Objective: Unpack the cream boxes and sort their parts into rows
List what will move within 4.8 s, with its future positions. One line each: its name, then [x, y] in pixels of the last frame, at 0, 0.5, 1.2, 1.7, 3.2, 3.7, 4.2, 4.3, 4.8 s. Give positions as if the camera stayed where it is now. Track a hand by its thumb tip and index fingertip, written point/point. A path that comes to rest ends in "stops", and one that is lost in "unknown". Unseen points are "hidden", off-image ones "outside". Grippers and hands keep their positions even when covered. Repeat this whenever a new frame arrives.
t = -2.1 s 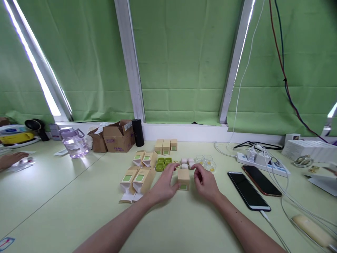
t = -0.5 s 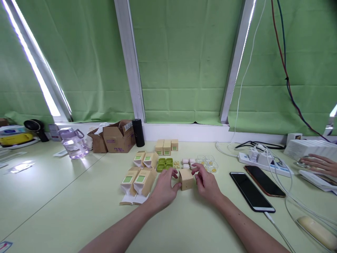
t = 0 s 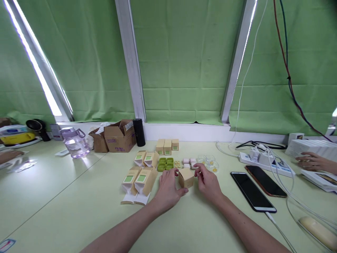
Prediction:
small tan carton with green label: [186, 178] [186, 177] [183, 171] [184, 173] [186, 175] [188, 176] [184, 174] stops
left hand: [185, 190]/[180, 175] [186, 186]/[181, 175] [176, 179]/[181, 175] [177, 181]/[183, 178] [182, 186]/[183, 176] [183, 185]/[186, 172] [182, 185]/[182, 165] stops
right hand: [200, 176]/[194, 168] [199, 176]/[193, 170] [198, 175]/[196, 168] [192, 185]/[193, 173] [200, 168]/[200, 162] [204, 172]/[193, 165] [197, 175]/[190, 171] [197, 175]/[190, 170] [195, 181]/[188, 173]

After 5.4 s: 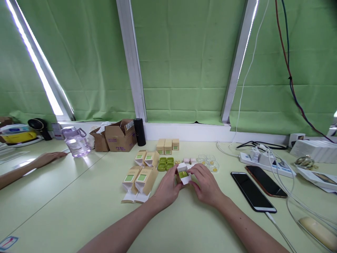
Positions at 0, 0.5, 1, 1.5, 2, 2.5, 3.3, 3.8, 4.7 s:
small tan carton with green label: [183, 174] [185, 174] [188, 172] [186, 172] [186, 170] [188, 170] [180, 164] [173, 162] [175, 161]
green lid with white cream pot: [183, 175] [185, 176] [188, 176] [189, 174] [193, 171] [187, 192] [194, 189] [194, 174] [190, 180]
left hand: [182, 184]/[181, 166] [180, 184]/[182, 165] [179, 182]/[188, 168] [178, 180]/[186, 165] [176, 177]/[182, 162] [179, 180]/[188, 166] [170, 171]/[175, 155] [173, 166]/[165, 154] [169, 166]/[172, 160]
right hand: [193, 181]/[187, 174] [196, 176]/[193, 176] [191, 178]/[190, 177] [192, 173]/[193, 177] [198, 167]/[198, 171] [186, 181]/[192, 183] [198, 183]/[197, 185] [196, 167]/[195, 170] [192, 175]/[189, 177]

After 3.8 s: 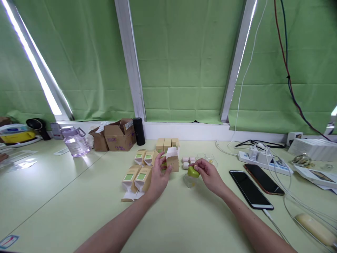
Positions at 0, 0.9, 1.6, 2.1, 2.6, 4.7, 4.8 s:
small tan carton with green label: [172, 161] [174, 160] [176, 163] [181, 167] [189, 162] stops
green lid with white cream pot: [193, 172] [189, 179] [191, 180] stops
left hand: [172, 165]/[165, 153] [169, 165]/[171, 159] [172, 167]/[177, 162] [175, 169]/[177, 163] [176, 168]/[178, 162] [184, 180]/[183, 165] [183, 180]/[183, 164]
right hand: [195, 166]/[194, 169] [191, 174]/[188, 176] [191, 173]/[188, 168] [187, 174]/[186, 168] [194, 167]/[189, 166] stops

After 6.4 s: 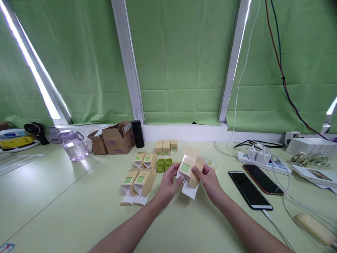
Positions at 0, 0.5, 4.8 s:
left hand: [186, 177]/[184, 167] [188, 178]/[186, 167] [180, 170]/[180, 171]

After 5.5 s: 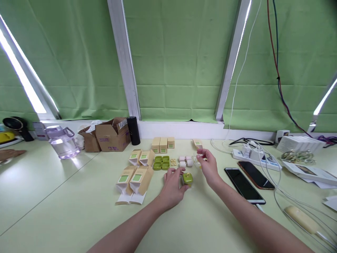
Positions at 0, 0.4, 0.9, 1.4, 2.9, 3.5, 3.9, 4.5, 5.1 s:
green lid with white cream pot: [187, 178] [185, 172] [182, 168] [189, 165] [184, 168] [184, 169] [183, 171] stops
clear plastic jar shell: [187, 185] [185, 179] [184, 172] [190, 169] [188, 168] [189, 169] [188, 171] [185, 176] [185, 176]
left hand: [187, 187]/[186, 172] [184, 179]/[182, 168] [180, 170]/[178, 164] [177, 169]/[180, 164] [177, 168]/[178, 164] [177, 170]/[178, 165] [178, 169]/[179, 168] [177, 170]/[177, 171] [176, 169]/[176, 171]
right hand: [197, 154]/[197, 151] [190, 164]/[189, 164] [187, 170]/[184, 169] [194, 165]/[188, 169] [187, 174]/[193, 159] [188, 177]/[191, 162] [186, 178]/[188, 163] stops

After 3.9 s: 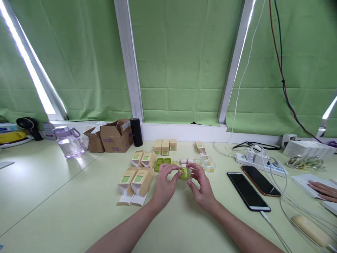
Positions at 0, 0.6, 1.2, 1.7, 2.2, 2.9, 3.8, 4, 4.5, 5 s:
green lid with white cream pot: [184, 174] [183, 175] [183, 175] [175, 167] [174, 167] [175, 169] [175, 168] [175, 169] [176, 168] [179, 174]
clear plastic jar shell: [189, 174] [187, 178] [187, 179] [187, 173] [197, 167] [213, 174] stops
left hand: [180, 171]/[181, 170] [178, 172]/[179, 174] [177, 171]/[178, 173] [172, 163]/[170, 167] [171, 163]/[170, 168] [172, 164]/[170, 169] [171, 164]/[170, 169] [172, 164]/[170, 169] [174, 166]/[172, 171] [178, 170]/[175, 175]
right hand: [188, 181]/[189, 165] [185, 183]/[186, 167] [186, 182]/[187, 166] [190, 178]/[188, 168] [201, 171]/[198, 174] [223, 174]/[218, 173] [222, 171]/[220, 169] [222, 170]/[221, 169] [195, 172]/[188, 166] [190, 178]/[180, 173]

